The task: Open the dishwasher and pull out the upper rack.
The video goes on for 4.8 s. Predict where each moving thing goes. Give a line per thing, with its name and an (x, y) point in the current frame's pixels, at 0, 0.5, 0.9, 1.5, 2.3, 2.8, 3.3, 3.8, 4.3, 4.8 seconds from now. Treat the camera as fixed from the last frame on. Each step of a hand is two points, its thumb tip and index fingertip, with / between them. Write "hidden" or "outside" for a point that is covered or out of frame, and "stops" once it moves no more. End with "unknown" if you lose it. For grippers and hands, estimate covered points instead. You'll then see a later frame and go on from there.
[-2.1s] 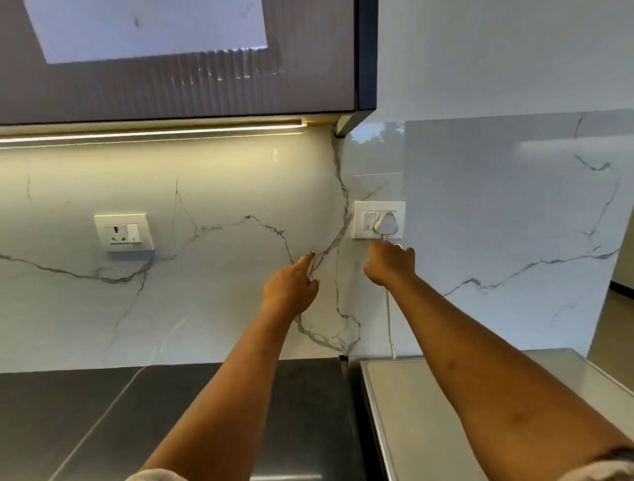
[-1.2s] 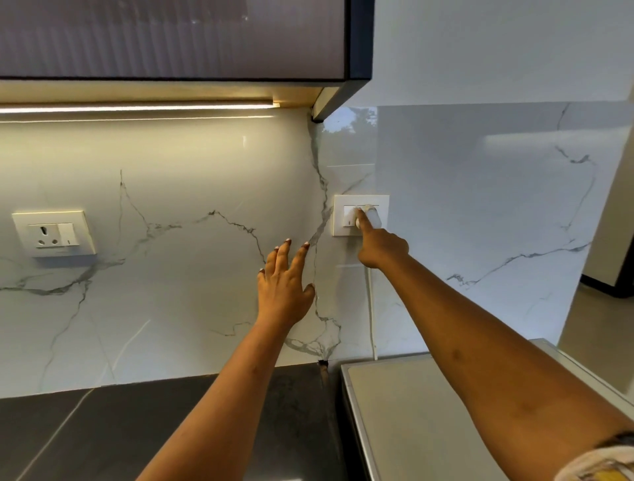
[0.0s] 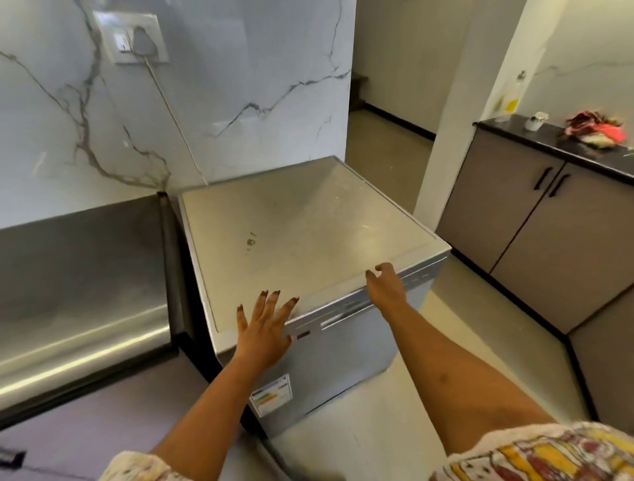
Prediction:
silver dishwasher door: (342, 352) (342, 352) (326, 349) (325, 354) (330, 352) (357, 353) (382, 404) (397, 442) (396, 462) (379, 470)
left hand: (294, 331)/(294, 292) (262, 351)/(272, 308) (268, 350)/(258, 308) (270, 344)/(263, 307) (271, 346)/(262, 308) (282, 351)/(266, 313) (320, 461)/(312, 417) outside outside outside
right hand: (370, 272)/(374, 271) (350, 300)/(340, 307) (350, 301)/(340, 300) (351, 300)/(339, 302) (350, 299)/(339, 303) (370, 336)/(361, 341) (408, 423)/(411, 370) outside/(417, 458) outside outside

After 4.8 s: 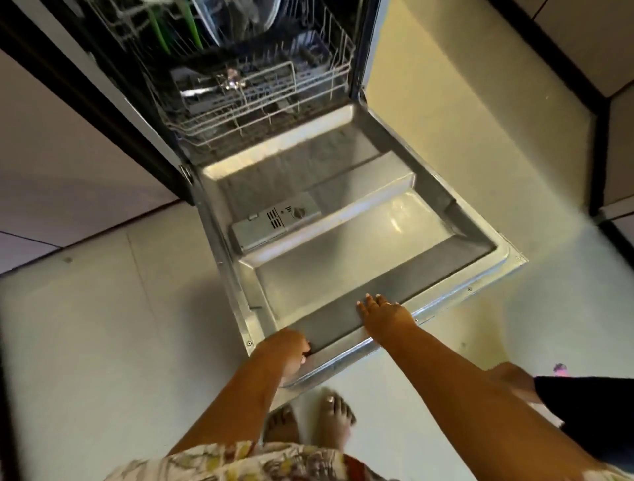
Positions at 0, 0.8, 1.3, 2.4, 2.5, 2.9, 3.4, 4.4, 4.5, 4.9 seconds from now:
silver dishwasher door: (332, 228) (321, 232) (313, 236) stops
upper wire dishwasher rack: (168, 10) (168, 10) (168, 10) outside outside outside outside outside outside outside
left hand: (303, 358)/(305, 349) (301, 352)/(311, 337) (224, 161)/(216, 136) outside outside (181, 9)/(187, 28) (216, 67)/(222, 88) (230, 90)/(241, 103) (232, 95)/(244, 107) (241, 112)/(248, 126)
right hand: (374, 321)/(359, 295) (363, 325)/(353, 307) (303, 187)/(282, 160) outside outside (257, 2)/(251, 6) (292, 49)/(284, 52) (317, 85)/(304, 77) (319, 87)/(307, 83) (331, 102)/(320, 99)

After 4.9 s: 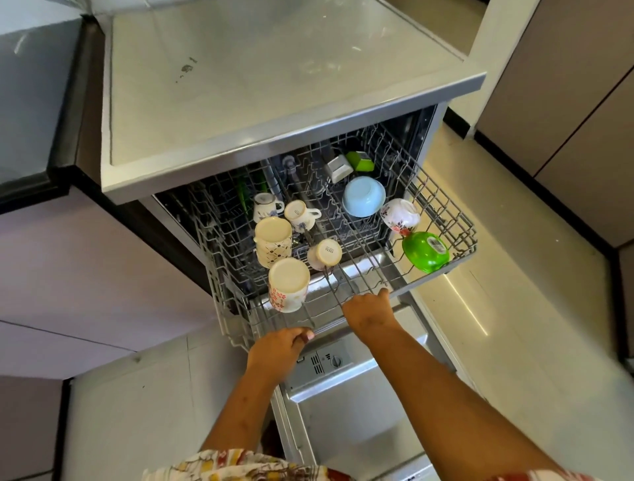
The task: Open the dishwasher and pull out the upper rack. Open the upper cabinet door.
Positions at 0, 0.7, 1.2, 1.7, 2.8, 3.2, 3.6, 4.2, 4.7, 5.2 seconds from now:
upper wire dishwasher rack: (332, 238) (341, 255) (337, 254) (339, 259) (354, 249) stops
left hand: (307, 331)/(308, 328) (322, 365)/(323, 365) (348, 353)/(349, 339) (354, 373)/(356, 360) (228, 318)/(235, 299) outside outside unknown
right hand: (364, 320)/(357, 312) (375, 344)/(366, 331) (403, 324)/(397, 316) (414, 337)/(406, 332) (273, 316)/(270, 295) outside outside unknown

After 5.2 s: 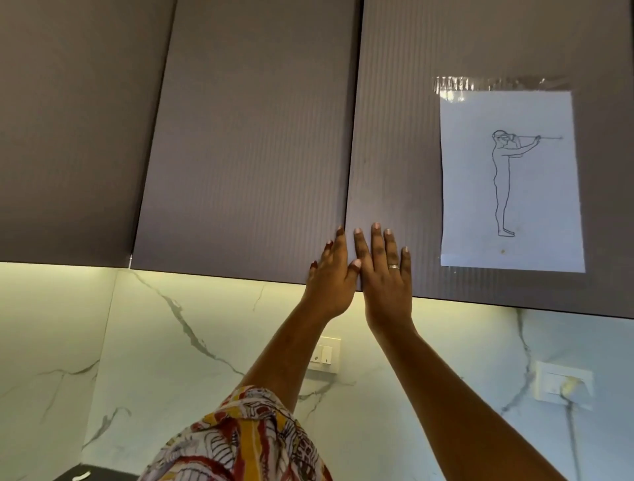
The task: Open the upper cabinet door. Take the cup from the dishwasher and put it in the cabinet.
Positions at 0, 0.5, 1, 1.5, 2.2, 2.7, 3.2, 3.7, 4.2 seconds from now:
brown cabinet door with paper drawing: (495, 154) (511, 114) outside outside outside hidden outside stops
left hand: (359, 256)/(340, 227) (399, 186)/(373, 150) unknown
right hand: (353, 271)/(363, 235) (381, 282)/(406, 220) outside unknown

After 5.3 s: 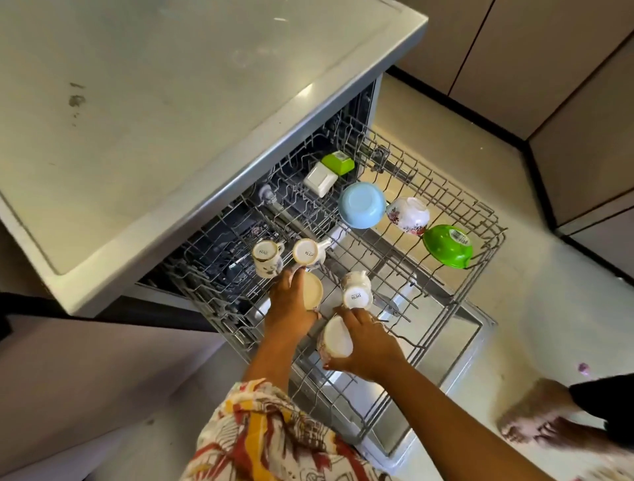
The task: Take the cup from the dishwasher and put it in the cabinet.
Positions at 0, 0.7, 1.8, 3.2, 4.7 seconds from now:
cream mug with black pattern: (305, 293) (283, 303) hidden hidden hidden
left hand: (313, 312)/(299, 264) (298, 322)/(251, 281) unknown
right hand: (322, 368)/(336, 307) (330, 358)/(349, 302) unknown

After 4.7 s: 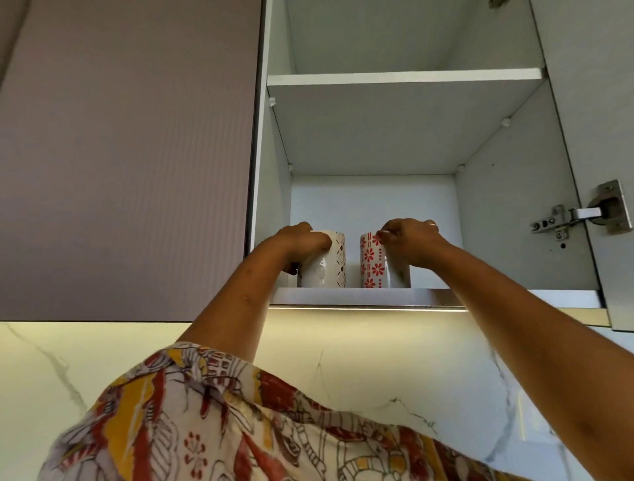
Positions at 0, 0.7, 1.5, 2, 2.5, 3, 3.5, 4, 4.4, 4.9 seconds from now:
white mug with red flowers: (383, 261) (384, 264) (366, 269) (364, 267) (353, 268) (350, 269) (352, 269) (354, 269) (360, 270) (360, 270)
left hand: (328, 243)/(316, 238) (330, 263)/(315, 245) (302, 271)/(306, 264) (296, 274)/(308, 268) (289, 278)/(301, 272) (287, 283)/(300, 268) (288, 285)/(298, 268) (289, 281)/(302, 269) (300, 279)/(312, 267) (424, 349)/(414, 308)
right hand: (378, 231)/(380, 235) (374, 240)/(379, 239) (365, 258)/(355, 246) (373, 258)/(375, 249) (368, 274)/(365, 255) (373, 275)/(364, 241) (375, 278)/(368, 249) (366, 269)/(363, 262) (381, 269)/(359, 257) (443, 330)/(424, 304)

